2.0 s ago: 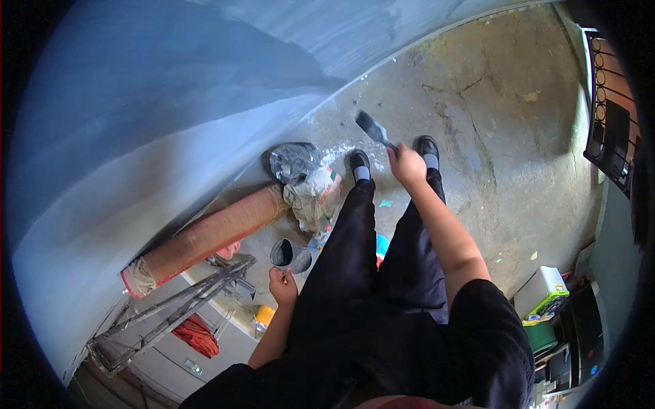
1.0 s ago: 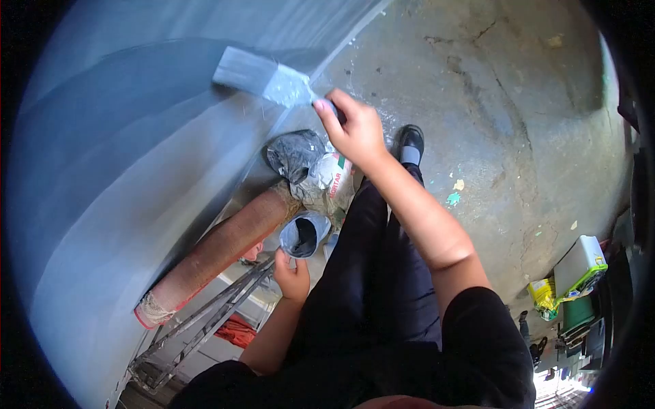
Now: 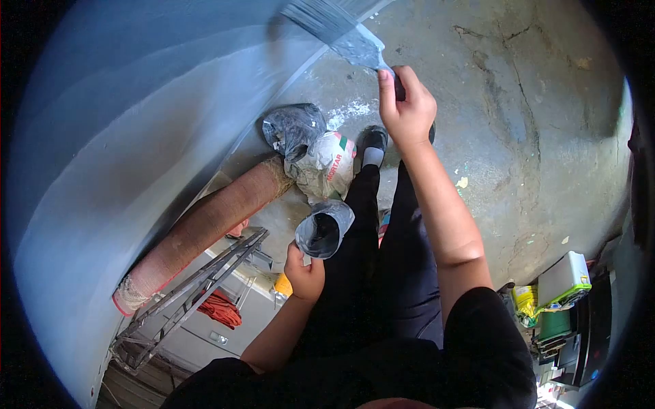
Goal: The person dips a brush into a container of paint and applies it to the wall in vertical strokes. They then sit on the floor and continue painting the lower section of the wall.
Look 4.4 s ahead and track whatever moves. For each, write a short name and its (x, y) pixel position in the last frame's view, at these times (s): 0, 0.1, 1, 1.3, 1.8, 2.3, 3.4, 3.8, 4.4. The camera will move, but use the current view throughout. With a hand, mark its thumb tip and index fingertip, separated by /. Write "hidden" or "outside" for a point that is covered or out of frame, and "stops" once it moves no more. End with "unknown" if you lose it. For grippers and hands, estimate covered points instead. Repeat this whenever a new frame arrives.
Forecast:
wide paint-stained paintbrush: (356, 46) (330, 27) (365, 49) (338, 26) (360, 34) (364, 46) (386, 39) (376, 31) (382, 41)
small paint cup with handle: (323, 230) (326, 230) (336, 234) (336, 228) (351, 225) (323, 215) (308, 180) stops
left hand: (317, 248)/(307, 239) (319, 249)/(309, 239) (326, 252)/(319, 243) (328, 246)/(318, 236) (340, 244)/(330, 233) (316, 235)/(304, 226) (297, 197)/(289, 182) (299, 196)/(291, 180) (298, 200)/(287, 184)
right hand: (378, 72)/(389, 77) (357, 59)/(370, 65) (383, 70)/(395, 81) (369, 53)/(381, 59) (384, 55)/(397, 63) (386, 66)/(397, 70) (400, 59)/(407, 65) (384, 47)/(391, 53) (394, 56)/(398, 62)

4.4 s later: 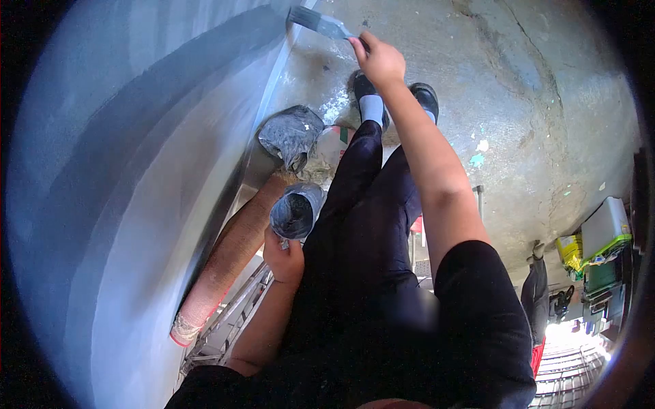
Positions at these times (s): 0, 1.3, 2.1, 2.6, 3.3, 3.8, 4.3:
wide paint-stained paintbrush: (331, 28) (329, 28) (326, 19) (461, 111) hidden hidden hidden
small paint cup with handle: (296, 213) (290, 210) (288, 212) (253, 234) (227, 299) (226, 279) (225, 277)
left hand: (292, 232)/(278, 220) (286, 231)/(273, 220) (283, 232)/(274, 222) (253, 259)/(244, 251) (235, 305)/(226, 304) (229, 288)/(224, 288) (230, 282)/(225, 282)
right hand: (350, 41)/(360, 43) (349, 40)/(357, 39) (341, 29)/(353, 29) (470, 144)/(483, 139) (552, 366)/(576, 349) unknown

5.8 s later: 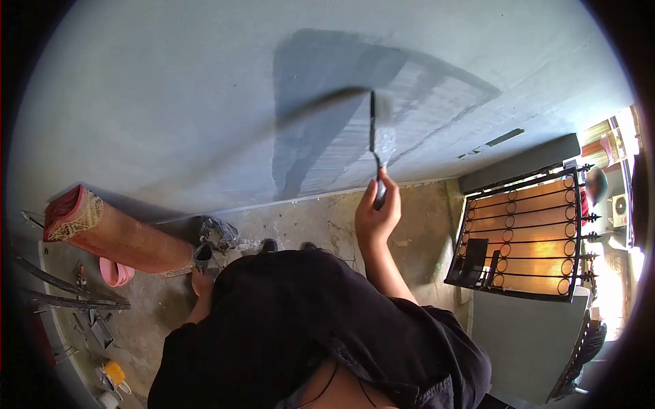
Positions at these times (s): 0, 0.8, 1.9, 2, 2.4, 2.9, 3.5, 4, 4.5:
wide paint-stained paintbrush: (382, 143) (355, 147) (356, 158) (359, 144) (365, 150) (372, 150) (368, 144) (377, 137) (346, 171)
small paint cup with handle: (206, 259) (199, 236) (199, 239) (200, 240) (209, 242) (221, 245) (224, 254) (220, 255) (216, 248)
left hand: (205, 270)/(197, 268) (195, 247)/(189, 244) (196, 248)/(189, 244) (196, 248)/(190, 245) (207, 252)/(201, 250) (219, 255)/(210, 252) (224, 265)/(215, 264) (222, 265)/(213, 265) (216, 258)/(208, 254)
right hand: (374, 180)/(382, 170) (349, 181)/(357, 172) (343, 192)/(354, 183) (349, 179)/(359, 171) (354, 187)/(363, 177) (367, 187)/(374, 177) (370, 182)/(375, 172) (379, 176)/(385, 162) (349, 201)/(351, 186)

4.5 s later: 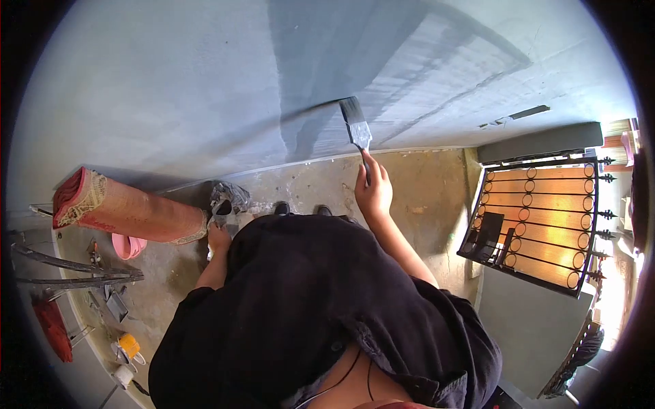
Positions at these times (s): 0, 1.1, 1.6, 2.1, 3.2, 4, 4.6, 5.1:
wide paint-stained paintbrush: (359, 133) (348, 123) (353, 121) (357, 116) (387, 95) (350, 148) (340, 154) (340, 153)
small paint cup with handle: (224, 215) (205, 210) (211, 211) (213, 213) (227, 207) (232, 259) (224, 242) (210, 258)
left hand: (223, 225)/(215, 221) (200, 219)/(194, 215) (204, 219)/(199, 215) (206, 221)/(200, 217) (225, 220)/(217, 218) (233, 268)/(224, 269) (222, 254)/(215, 250) (209, 266)/(201, 264)
right hand: (362, 166)/(365, 150) (343, 155)/(349, 145) (350, 152)/(357, 140) (351, 150)/(358, 139) (378, 136)/(393, 119) (356, 176)/(357, 164) (335, 180)/(341, 173) (335, 175)/(341, 167)

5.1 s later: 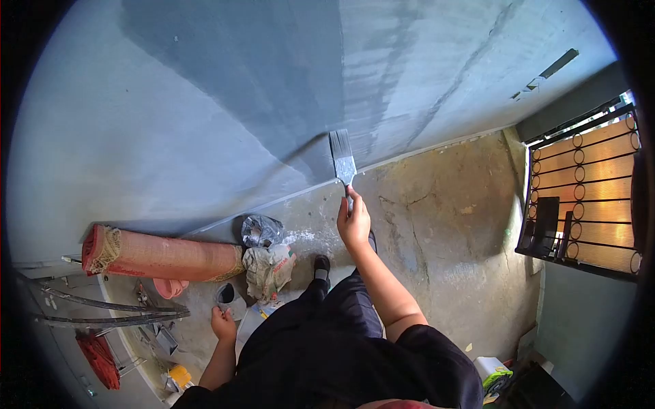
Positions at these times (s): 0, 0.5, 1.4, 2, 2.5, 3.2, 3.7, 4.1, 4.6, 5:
wide paint-stained paintbrush: (345, 169) (341, 171) (348, 178) (408, 265) (447, 253) (376, 185) (335, 167) (335, 177) (343, 173) (341, 172)
small paint cup with handle: (230, 301) (240, 300) (225, 296) (216, 281) (232, 252) (347, 248) (329, 249) (320, 247) stops
left hand: (229, 309)/(221, 307) (238, 311)/(231, 310) (223, 305)/(216, 304) (217, 285)/(210, 285) (230, 258)/(222, 260) (340, 254)/(332, 245) (325, 250)/(320, 246) (317, 249)/(313, 244) (319, 253)/(314, 247) (317, 254)/(314, 248)
right hand: (344, 197)/(349, 186) (343, 201)/(348, 190) (350, 206)/(356, 195) (399, 276)/(406, 279) (442, 254)/(437, 262) (383, 207)/(388, 209) (343, 179)/(346, 186) (342, 188)/(342, 197) (348, 186)/(350, 196) (347, 188)/(350, 198)

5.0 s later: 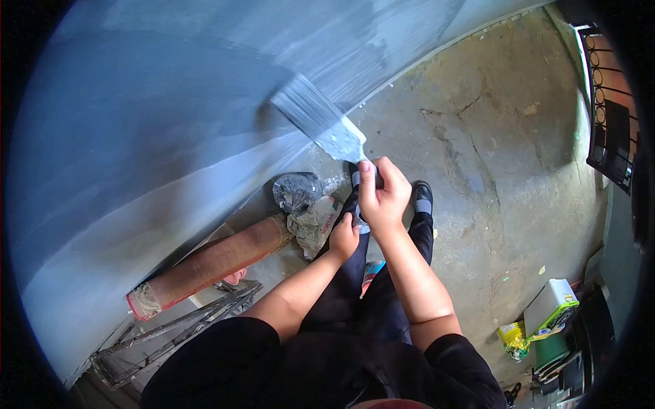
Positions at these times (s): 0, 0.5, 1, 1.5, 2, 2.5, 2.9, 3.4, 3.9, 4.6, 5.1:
wide paint-stained paintbrush: (338, 137) (337, 134) (332, 127) (337, 126) (333, 120) (342, 125) (349, 117) (345, 115) (340, 115) (360, 126) (353, 120)
small paint cup with handle: (362, 220) (359, 210) (357, 212) (357, 208) (355, 213) (362, 208) (364, 202) (350, 200) (356, 203) stops
left hand: (357, 226)/(351, 219) (356, 219)/(348, 212) (355, 220)/(348, 214) (354, 214)/(347, 209) (353, 216)/(346, 212) (355, 219)/(349, 213) (356, 215)/(349, 209) (342, 212)/(336, 207) (350, 213)/(344, 208) stops
right hand: (358, 164)/(369, 177) (364, 154)/(373, 165) (353, 148)/(369, 161) (356, 150)/(371, 159) (355, 145)/(372, 155) (365, 151)/(381, 161) (365, 134)/(377, 143) (360, 134)/(373, 147) (355, 135)/(366, 149) (372, 141)/(383, 152) (364, 137)/(373, 147)

